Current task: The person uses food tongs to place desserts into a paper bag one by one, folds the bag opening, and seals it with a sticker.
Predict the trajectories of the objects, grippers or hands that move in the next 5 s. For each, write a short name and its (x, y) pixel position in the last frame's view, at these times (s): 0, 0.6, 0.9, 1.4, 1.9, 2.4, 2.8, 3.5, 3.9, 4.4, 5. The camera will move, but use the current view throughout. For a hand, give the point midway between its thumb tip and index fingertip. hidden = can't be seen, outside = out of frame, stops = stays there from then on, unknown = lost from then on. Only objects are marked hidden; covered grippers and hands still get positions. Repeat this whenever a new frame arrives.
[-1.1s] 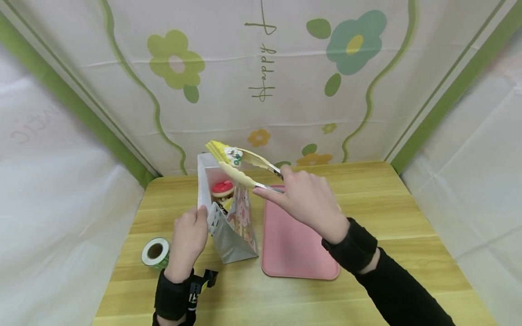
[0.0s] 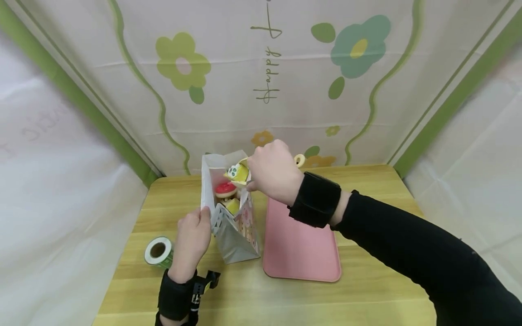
cream-tipped food tongs: (248, 173) (248, 165) (260, 156) (308, 147) (320, 176) (318, 187) (315, 193) (316, 202) (319, 200) (315, 193) (270, 182)
yellow cake slice: (237, 172) (236, 184) stops
pink cake with cherry: (296, 195) (296, 195) (296, 195) (296, 195) (296, 195) (296, 195) (295, 195) (292, 196) (293, 189) (289, 172) (229, 162)
right hand: (256, 186) (256, 182) (269, 171) (313, 158) (324, 186) (324, 199) (321, 204) (324, 213) (325, 214) (320, 208) (280, 198)

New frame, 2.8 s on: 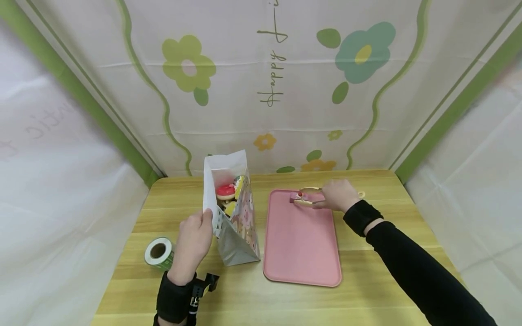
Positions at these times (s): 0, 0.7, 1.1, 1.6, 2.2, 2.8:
cream-tipped food tongs: (317, 197) (318, 205) (321, 204) (318, 196) (274, 185) (256, 184)
pink cake with cherry: (297, 198) (294, 199) (295, 192) (292, 175) (234, 165) (229, 185)
right hand: (323, 207) (326, 217) (327, 218) (322, 212) (284, 201) (266, 198)

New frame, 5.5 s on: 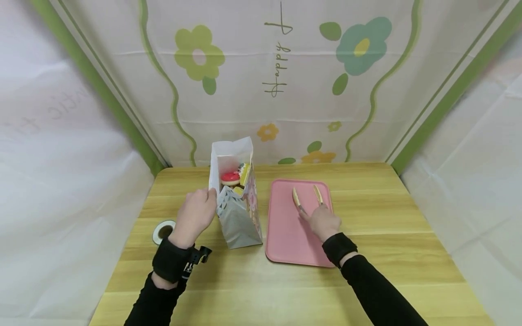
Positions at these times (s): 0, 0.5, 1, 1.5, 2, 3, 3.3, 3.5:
animal-print paper bag: (236, 197) (235, 197) (237, 197) (237, 197) (234, 196) (241, 206) (240, 202) (241, 202)
left hand: (210, 198) (210, 199) (206, 193) (199, 147) (203, 153) (204, 202) (205, 189) (208, 187)
right hand: (313, 214) (308, 216) (299, 208) (246, 201) (233, 195) (263, 189) (267, 189) (265, 185)

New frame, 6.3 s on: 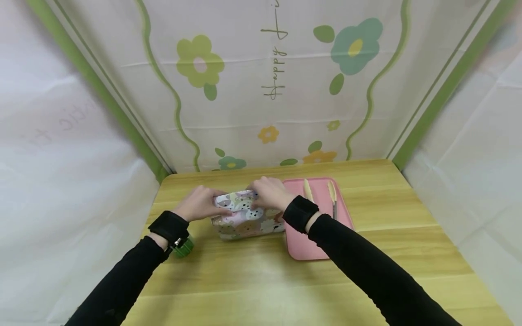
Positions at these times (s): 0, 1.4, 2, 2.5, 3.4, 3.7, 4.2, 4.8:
roll of green stickers: (183, 245) (183, 245) (183, 245) (183, 245) (183, 245) (183, 245) (183, 245) (176, 234)
left hand: (230, 207) (242, 205) (228, 200) (246, 199) (248, 199) (242, 199) (212, 195) (183, 233)
right hand: (248, 203) (248, 204) (282, 198) (275, 199) (261, 199) (272, 197) (274, 195) (273, 192)

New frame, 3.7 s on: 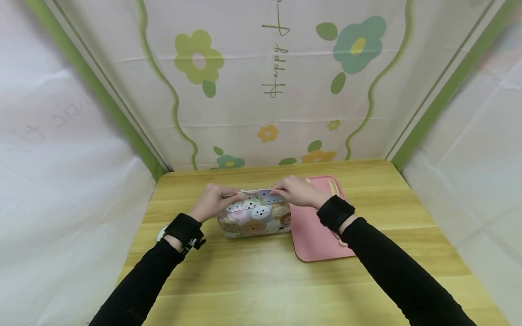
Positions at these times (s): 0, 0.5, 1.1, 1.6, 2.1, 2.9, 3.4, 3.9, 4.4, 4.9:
roll of green stickers: (164, 235) (164, 235) (175, 238) (175, 235) (175, 234) (182, 233) (196, 230) (206, 230) (219, 233) (233, 236)
left hand: (241, 199) (210, 195) (180, 234) (175, 240) (176, 242) (181, 241) (195, 241) (212, 243) (229, 245) (247, 247)
right hand: (272, 198) (274, 196) (273, 192) (272, 192) (279, 183) (296, 186) (301, 191) (298, 198) (282, 214) (268, 227)

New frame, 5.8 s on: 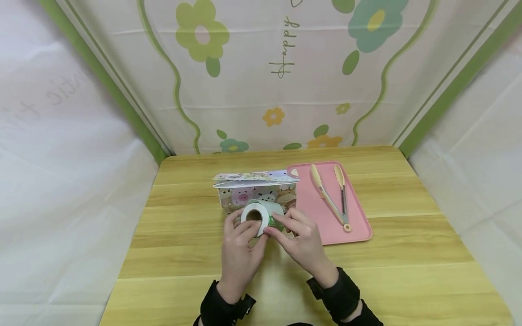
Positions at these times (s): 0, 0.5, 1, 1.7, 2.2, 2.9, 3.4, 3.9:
roll of green stickers: (262, 219) (259, 220) (261, 221) (257, 224) (230, 232) (184, 228) stops
sticker strip: hidden hidden (274, 218) (282, 218) (303, 210) (308, 220) (297, 220) (288, 213)
left hand: (266, 230) (263, 229) (265, 230) (261, 232) (234, 240) (190, 234) (250, 230) (280, 230)
right hand: (268, 225) (266, 225) (270, 224) (288, 218) (310, 210) (319, 211) (309, 211) (293, 210)

